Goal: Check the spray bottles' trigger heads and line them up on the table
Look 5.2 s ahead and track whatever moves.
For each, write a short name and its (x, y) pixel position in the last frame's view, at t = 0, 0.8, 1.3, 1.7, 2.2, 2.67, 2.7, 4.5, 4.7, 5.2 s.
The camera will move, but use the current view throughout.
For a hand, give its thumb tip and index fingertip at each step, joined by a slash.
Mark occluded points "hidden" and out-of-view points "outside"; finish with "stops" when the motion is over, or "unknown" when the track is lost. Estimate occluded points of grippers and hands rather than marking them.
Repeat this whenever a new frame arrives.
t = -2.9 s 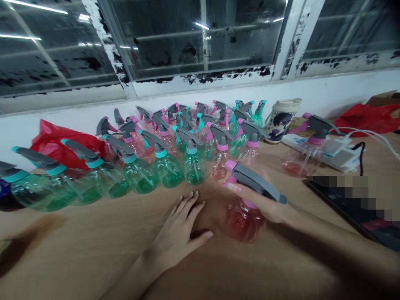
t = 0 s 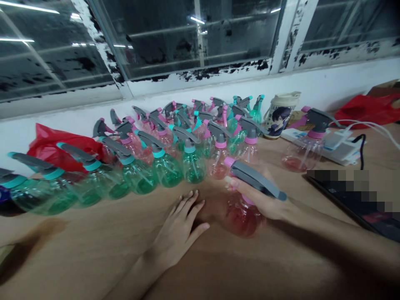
pink spray bottle with grey trigger head: (245, 203) (246, 201) (245, 201) (246, 201) (245, 200) (245, 201) (245, 201) (274, 189) (291, 168) (275, 147)
right hand: (228, 182)/(238, 189) (231, 182)/(236, 188) (229, 179)/(235, 188) (231, 182)/(231, 182) (230, 183)/(232, 185) (229, 180)/(238, 188) (229, 179)/(238, 188) (275, 190)/(278, 184) (292, 161)/(289, 157) (274, 139)/(283, 145)

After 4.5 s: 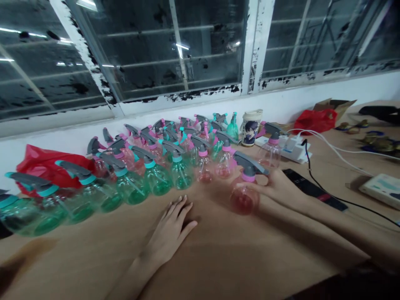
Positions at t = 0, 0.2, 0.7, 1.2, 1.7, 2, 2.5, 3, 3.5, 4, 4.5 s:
pink spray bottle with grey trigger head: (246, 187) (260, 169) (249, 153) stops
pink spray bottle with grey trigger head: (271, 149) (271, 149) (271, 149) (271, 149) (270, 146) (280, 142) (241, 196) (208, 215) (210, 208) stops
left hand: (195, 223)/(192, 205) (194, 221)/(192, 204) (190, 220)/(190, 200) (231, 214)/(230, 197) (259, 200)/(256, 187) (263, 194)/(263, 186) (244, 216)/(229, 184) (216, 240)/(202, 202) (196, 230)/(189, 203) unknown
right hand: (243, 185)/(247, 181) (256, 163)/(257, 161) (245, 147)/(254, 152) (255, 152)/(256, 146) (268, 141)/(269, 139) (280, 137)/(280, 137) (244, 199)/(244, 193) (190, 216)/(182, 191) (192, 196)/(191, 190) (194, 192)/(201, 195) (194, 195)/(193, 191)

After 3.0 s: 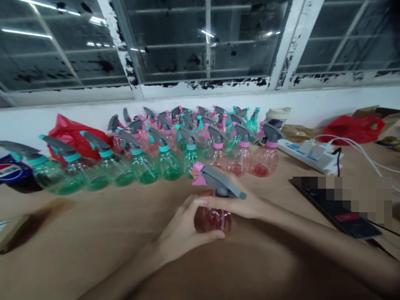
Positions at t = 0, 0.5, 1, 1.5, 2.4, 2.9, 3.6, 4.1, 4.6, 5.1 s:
pink spray bottle with grey trigger head: (216, 207) (218, 199) (219, 199) stops
left hand: (221, 232)/(212, 192) (200, 219)/(196, 192) unknown
right hand: (201, 203)/(194, 177) (204, 184)/(204, 178) (206, 180)/(213, 185) (206, 184)/(205, 179) (207, 180)/(215, 187) (208, 181)/(205, 177) (207, 184)/(204, 174) (205, 182)/(207, 183) (208, 184)/(201, 175) (207, 185)/(202, 172)

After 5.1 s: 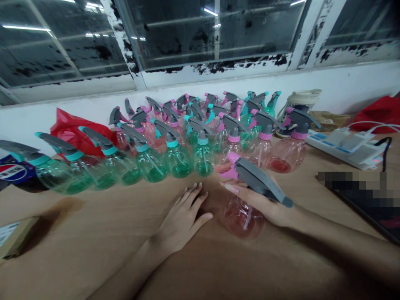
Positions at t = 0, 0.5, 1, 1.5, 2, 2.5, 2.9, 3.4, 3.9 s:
pink spray bottle with grey trigger head: (247, 204) (246, 205) (242, 206) (244, 205) (243, 206) (244, 207) (244, 207) (254, 214) outside
right hand: (228, 188)/(220, 171) (227, 184)/(226, 184) (227, 186)/(224, 179) (228, 186)/(234, 189) (228, 185)/(225, 179) (227, 185)/(228, 183) (227, 189)/(223, 171) (230, 205)/(234, 184) (342, 160)/(337, 151)

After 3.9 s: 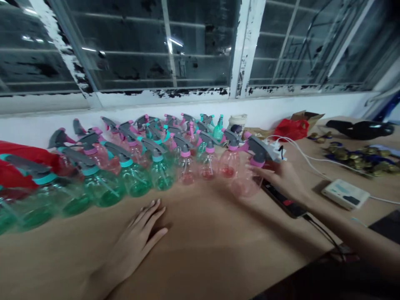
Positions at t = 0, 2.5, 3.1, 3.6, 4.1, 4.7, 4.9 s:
pink spray bottle with grey trigger head: (251, 170) hidden hidden (249, 158) stops
green spray bottle with grey trigger head: hidden outside outside (153, 253) (169, 221) (171, 212) (171, 210)
left hand: (163, 231)/(164, 210) outside (46, 288)/(18, 268) (189, 272)/(165, 221) (166, 233)/(161, 208) (161, 225)/(156, 204) (160, 225)/(155, 204)

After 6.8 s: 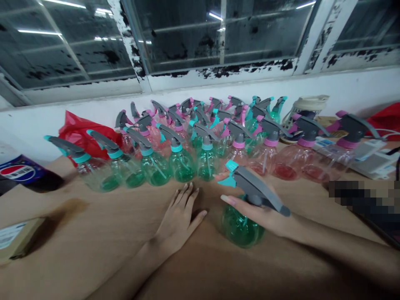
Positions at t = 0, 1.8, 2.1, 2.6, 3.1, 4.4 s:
right hand: (223, 199)/(220, 181) (225, 196)/(217, 176) (225, 196)/(218, 174) (227, 194)/(219, 181) (227, 190)/(221, 180) (226, 190)/(222, 180)

